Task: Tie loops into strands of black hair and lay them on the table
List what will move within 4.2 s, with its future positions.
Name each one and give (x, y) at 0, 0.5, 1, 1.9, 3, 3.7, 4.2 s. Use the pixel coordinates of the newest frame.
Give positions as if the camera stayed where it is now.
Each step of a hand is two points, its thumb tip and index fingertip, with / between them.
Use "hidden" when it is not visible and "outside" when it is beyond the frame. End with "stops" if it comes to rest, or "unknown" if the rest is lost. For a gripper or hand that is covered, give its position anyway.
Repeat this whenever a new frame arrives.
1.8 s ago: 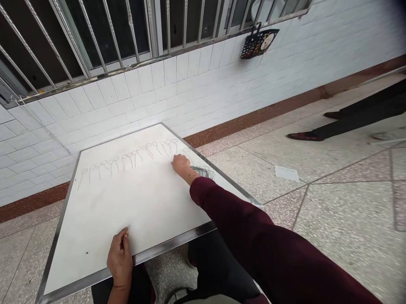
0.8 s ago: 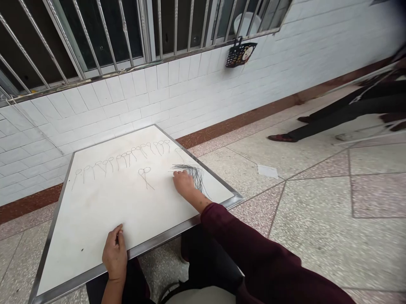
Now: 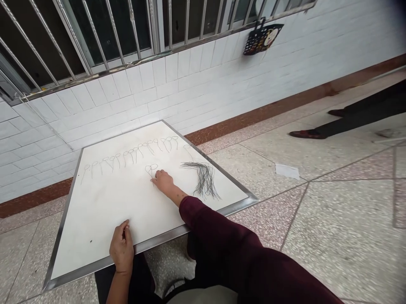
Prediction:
looped black hair strand: (154, 171) (154, 185) (154, 208) (159, 239) (163, 240) (164, 231) (165, 235)
left hand: (126, 227)/(128, 221) (126, 227)/(128, 221) (124, 219)/(120, 211) (156, 238)/(152, 221) (160, 256)/(159, 227) (165, 240)/(164, 217) (162, 243)/(162, 218)
right hand: (154, 179)/(156, 178) (158, 187)/(157, 188) (159, 208)/(158, 208) (163, 238)/(160, 234) (168, 236)/(164, 235) (170, 230)/(163, 228) (171, 230)/(162, 230)

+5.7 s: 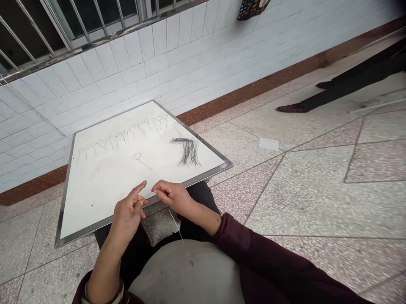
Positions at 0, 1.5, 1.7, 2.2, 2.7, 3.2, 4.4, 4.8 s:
looped black hair strand: (151, 193) (154, 186) (147, 195) (143, 197) (143, 198) stops
left hand: (141, 200)/(145, 182) (132, 198)/(126, 179) (141, 198)/(140, 181) (139, 198)/(135, 182) (139, 198)/(137, 182) (138, 198)/(137, 183) (141, 198)/(139, 182) (142, 197)/(138, 182)
right hand: (155, 192)/(153, 193) (158, 188)/(154, 187) (152, 196)/(148, 193) (149, 200)/(145, 196) (146, 204)/(145, 199) stops

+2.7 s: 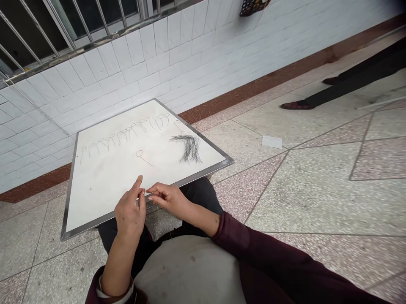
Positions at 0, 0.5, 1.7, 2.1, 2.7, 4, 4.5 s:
left hand: (141, 192)/(140, 177) (141, 192)/(140, 177) (144, 192)/(142, 177) (145, 191)/(141, 177) (146, 192)/(142, 180) (140, 192)/(135, 180) (127, 191)/(120, 180)
right hand: (149, 198)/(147, 194) (148, 198)/(147, 194) (150, 197)/(146, 194) (150, 199)/(147, 197) (152, 199)/(150, 199) (154, 199)/(150, 199) (159, 194)/(156, 195)

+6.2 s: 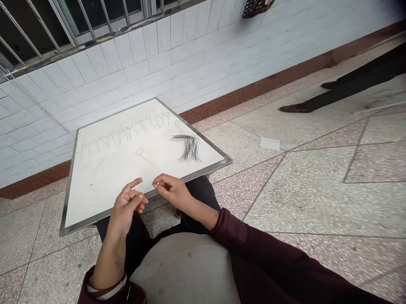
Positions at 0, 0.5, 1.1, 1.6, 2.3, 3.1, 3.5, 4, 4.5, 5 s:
looped black hair strand: (150, 190) (157, 178) (193, 133) (188, 132) hidden hidden hidden hidden hidden hidden
looped black hair strand: (142, 155) (142, 155) (142, 155) (142, 155) (143, 154) (138, 189) (136, 187) (144, 191) stops
left hand: (144, 191)/(140, 179) (141, 191)/(137, 178) (126, 188)/(124, 185) (124, 188)/(124, 187) (125, 189)/(124, 186) (131, 182)/(127, 176) (137, 190)/(130, 180) (142, 192)/(136, 181) (140, 194)/(135, 180) (136, 197)/(135, 181)
right hand: (154, 186)/(153, 187) (167, 175)/(165, 176) (193, 137)/(191, 137) (189, 134)/(188, 135) (147, 160)/(147, 160) (141, 191)/(144, 192) (142, 189)/(141, 189) (144, 186)/(143, 185) (146, 184)/(144, 184) (152, 182)/(149, 184)

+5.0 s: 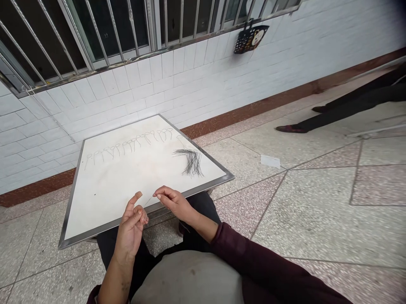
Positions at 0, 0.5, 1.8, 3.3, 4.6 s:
looped black hair strand: (148, 200) (155, 202) stops
left hand: (143, 208)/(141, 192) (146, 213)/(148, 198) (154, 213)/(155, 198) (148, 201)/(147, 185) (154, 199)/(152, 186)
right hand: (158, 194)/(154, 196) (165, 196)/(160, 198) (166, 197)/(160, 199) (166, 196)/(160, 197) (159, 204)/(159, 203)

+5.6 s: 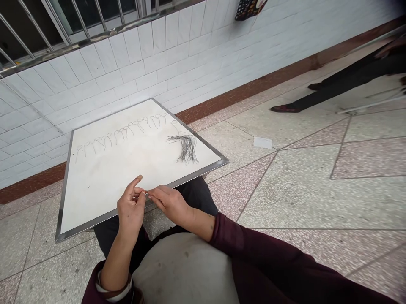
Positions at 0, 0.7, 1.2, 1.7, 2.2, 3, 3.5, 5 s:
looped black hair strand: (147, 193) (146, 192) (146, 192) (145, 190) (144, 191) (144, 195) (140, 193) (139, 197)
left hand: (144, 191)/(141, 177) (145, 189)/(137, 177) (145, 189)/(139, 177) (143, 188)/(138, 179) (143, 188)/(136, 178) (140, 191)/(133, 182) (120, 190)/(113, 183) (128, 192)/(122, 186)
right hand: (151, 196)/(148, 197) (151, 195)/(149, 194) (151, 195)/(147, 193) (152, 194)/(144, 190) (151, 196)/(144, 190) (152, 197)/(147, 196) (161, 194)/(159, 200) (150, 199)/(149, 199)

